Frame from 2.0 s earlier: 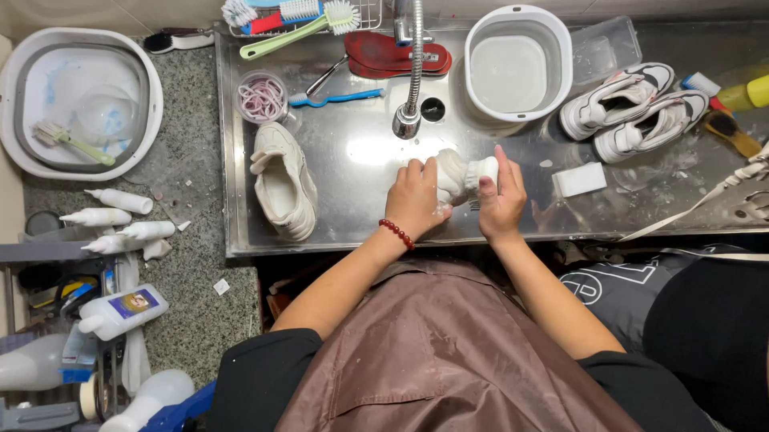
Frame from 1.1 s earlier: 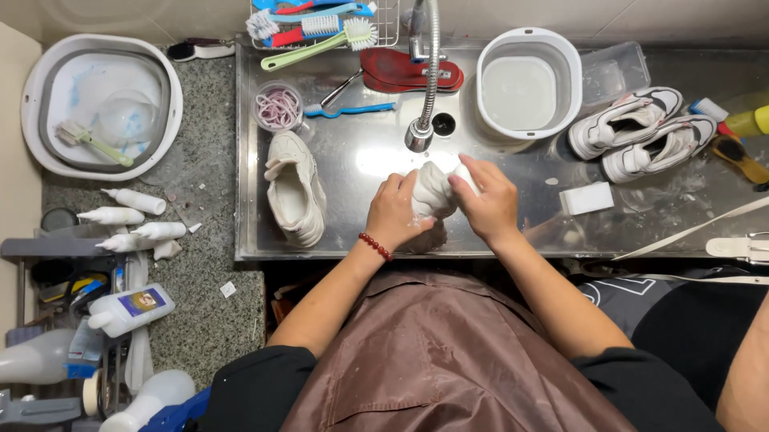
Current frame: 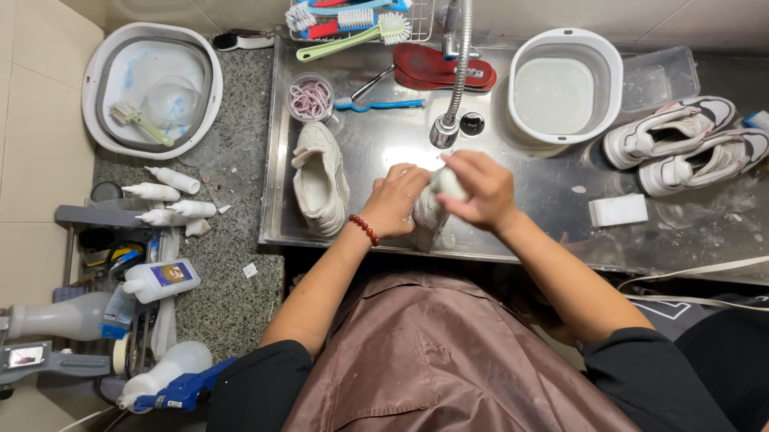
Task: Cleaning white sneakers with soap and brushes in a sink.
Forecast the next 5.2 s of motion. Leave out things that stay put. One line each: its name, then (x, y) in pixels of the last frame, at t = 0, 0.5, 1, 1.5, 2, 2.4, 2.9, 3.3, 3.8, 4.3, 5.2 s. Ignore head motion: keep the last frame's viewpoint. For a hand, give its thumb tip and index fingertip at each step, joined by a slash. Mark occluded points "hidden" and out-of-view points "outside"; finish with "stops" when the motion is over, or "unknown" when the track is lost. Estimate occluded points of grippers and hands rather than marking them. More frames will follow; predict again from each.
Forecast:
white sneaker with blue logo: (429, 206) (429, 207) (428, 211) (418, 205) (428, 210) (421, 205) (427, 208) (422, 208) (421, 208) (412, 214) (418, 210)
white oval scrub brush: (449, 182) (453, 187) (453, 198) (424, 208) (456, 188) (432, 202) (451, 188) (435, 194) (446, 180) (420, 206) (452, 199)
left hand: (408, 220)/(430, 179) (409, 213)/(438, 179) (409, 212)/(441, 183) (416, 217)/(434, 179) (408, 214)/(438, 180) (412, 213)/(433, 178) (404, 214)/(433, 178) (405, 215)/(427, 177) (395, 217)/(420, 180) (412, 220)/(423, 186) (393, 220)/(415, 186)
right hand: (438, 196)/(445, 156) (441, 204)/(443, 166) (441, 214)/(444, 177) (409, 222)/(411, 185) (440, 198)/(448, 166) (420, 212)/(428, 175) (436, 199)/(444, 164) (426, 204)/(426, 171) (436, 186)/(438, 158) (411, 221)/(408, 189) (446, 203)/(447, 186)

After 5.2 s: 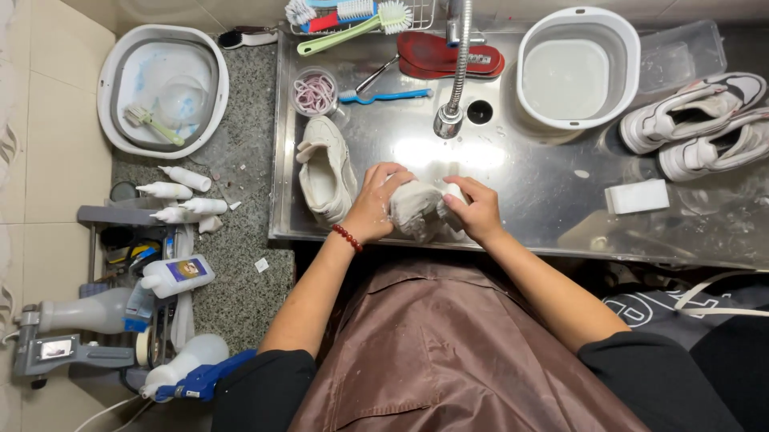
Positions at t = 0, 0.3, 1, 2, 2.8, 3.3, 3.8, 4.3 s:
white sneaker with blue logo: (417, 206) (415, 206) (400, 211) (420, 178) (413, 169) (409, 173) (408, 175) (408, 184)
white oval scrub brush: (453, 194) (449, 188) (455, 201) (435, 199) (423, 206) (450, 193) (438, 196) (442, 183)
left hand: (392, 217)/(413, 182) (396, 217)/(409, 179) (356, 212)/(369, 201) (415, 226)/(413, 177) (424, 224)/(403, 176) (409, 227)/(390, 176) (407, 231)/(387, 178) (405, 237)/(390, 180)
right hand: (446, 198)/(447, 180) (439, 191)/(443, 169) (447, 199)/(450, 184) (422, 216)/(440, 173) (414, 223)/(424, 183) (441, 206)/(450, 174) (428, 209)/(440, 175) (433, 203)/(441, 167)

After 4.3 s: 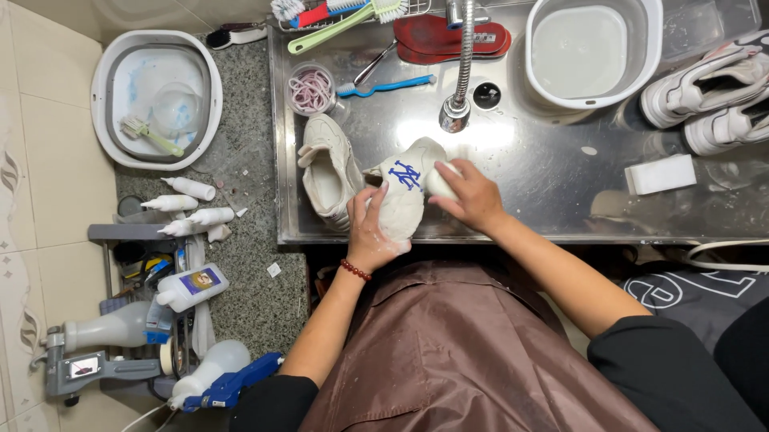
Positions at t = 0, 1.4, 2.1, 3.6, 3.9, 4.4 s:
white sneaker with blue logo: (404, 186) (398, 203) (394, 206) (394, 199) stops
white oval scrub brush: (440, 181) (437, 186) (421, 205) (431, 176) stops
left hand: (405, 239)/(385, 184) (388, 254)/(381, 191) (390, 253)/(381, 189) (386, 248)/(377, 189) (386, 249)/(375, 191) (388, 245)/(369, 182)
right hand: (432, 202)/(438, 165) (429, 201)/(436, 166) (418, 222)/(415, 189) (426, 189)/(432, 153) (427, 193)/(433, 160) (428, 197)/(431, 164)

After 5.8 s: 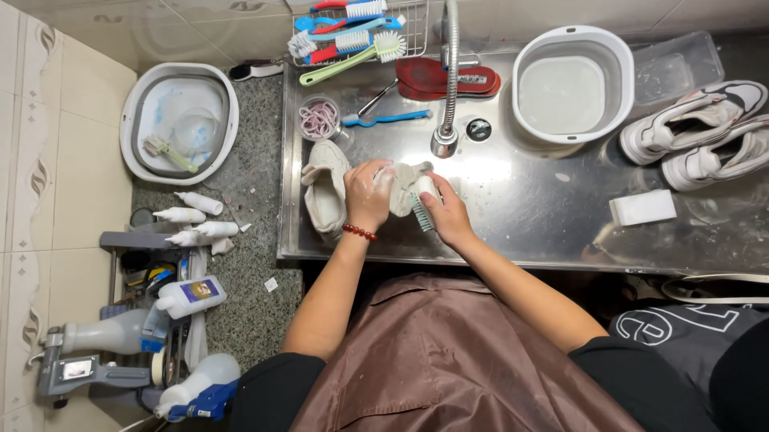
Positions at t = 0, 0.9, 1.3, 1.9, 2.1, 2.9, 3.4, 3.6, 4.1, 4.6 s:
white sneaker with blue logo: (405, 188) (387, 206) (384, 202) (381, 205) (381, 203) (385, 209) (390, 210) (388, 205) (379, 205) (379, 214)
white oval scrub brush: (424, 202) (413, 200) (397, 215) (403, 219) (394, 220) (402, 210) (418, 197) (412, 207) (395, 212) (383, 209)
left hand: (391, 171)/(390, 165) (372, 183)/(381, 179) (369, 188)/(380, 182) (358, 195)/(369, 185) (357, 196)/(372, 182) (361, 198)/(379, 190) (363, 194)/(383, 188) (363, 192)/(383, 185) (353, 193)/(377, 184) (366, 194)/(378, 182)
right hand: (422, 194)/(427, 174) (403, 209)/(413, 179) (386, 230)/(395, 194) (395, 231)/(400, 197) (385, 234)/(393, 198) (393, 223)/(401, 188) (408, 207)/(417, 172) (403, 221)/(406, 184) (386, 227)/(390, 191) (380, 227)/(369, 186)

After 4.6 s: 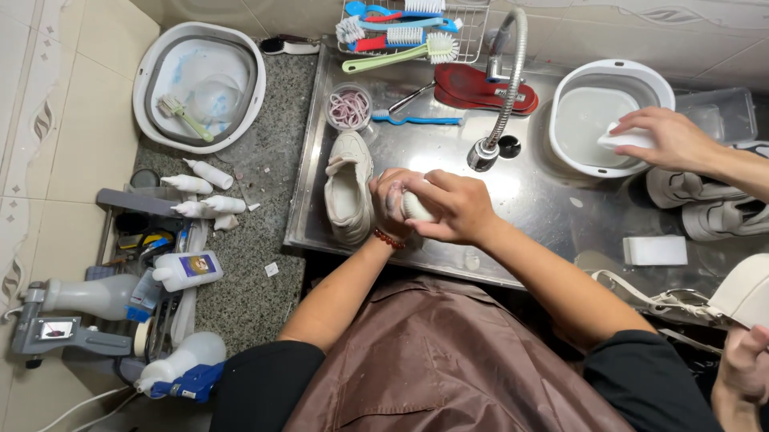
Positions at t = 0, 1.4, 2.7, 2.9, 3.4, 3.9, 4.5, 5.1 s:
white sneaker with blue logo: (408, 210) (410, 213) (425, 207) (438, 202) (436, 203) (433, 199) (417, 202) (445, 225)
white oval scrub brush: (417, 205) (425, 189) (442, 202) (461, 189) (460, 198) (461, 208) (449, 198) (464, 195)
left hand: (400, 188)/(412, 179) (390, 186)/(408, 185) (430, 201)/(431, 185) (431, 200)/(431, 177) (443, 228)/(444, 176) (437, 220)/(427, 169) (421, 220)/(404, 171) (434, 251)/(447, 197)
right hand: (410, 223)/(407, 180) (415, 203)/(421, 163) (430, 218)/(437, 180) (445, 197)/(462, 162) (444, 208)/(466, 171) (446, 215)/(467, 186) (432, 205)/(452, 174) (449, 207)/(463, 167)

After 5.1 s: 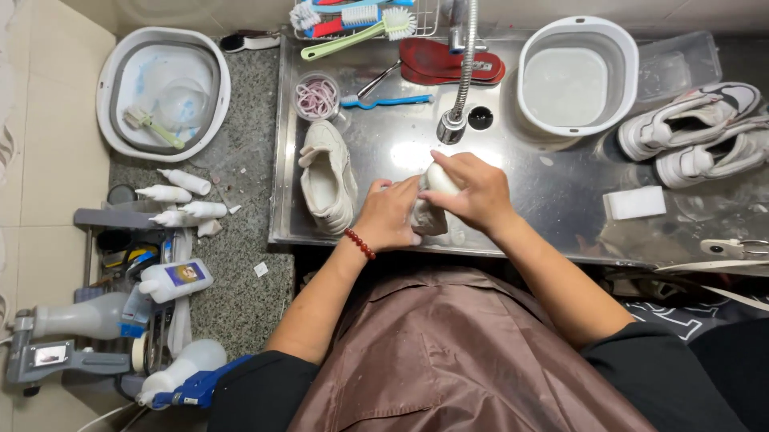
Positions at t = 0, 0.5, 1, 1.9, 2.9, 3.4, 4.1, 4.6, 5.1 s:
white sneaker with blue logo: (425, 211) (405, 211) (377, 212) (381, 218) (398, 219) (407, 213) (432, 201) (418, 195) (392, 184)
white oval scrub brush: (439, 180) (425, 192) (395, 198) (391, 203) (427, 202) (441, 192) (501, 200) (496, 181) (496, 181)
blue and red handled brush: hidden hidden hidden hidden hidden (597, 163) (597, 163) (597, 163) (555, 174)
left hand: (417, 238)/(424, 182) (401, 236)/(403, 183) (388, 229)/(377, 187) (385, 231)/(383, 190) (399, 239)/(389, 200) (399, 235)/(388, 200) (404, 245)/(414, 196) (400, 238)/(385, 185) (387, 230)/(368, 188)
right hand: (425, 194)/(433, 151) (414, 200)/(420, 170) (386, 209)/(388, 178) (380, 220)/(380, 185) (417, 213)/(430, 179) (432, 204)/(444, 172) (524, 182)/(505, 182) (514, 183)/(528, 169) (569, 192)/(571, 180)

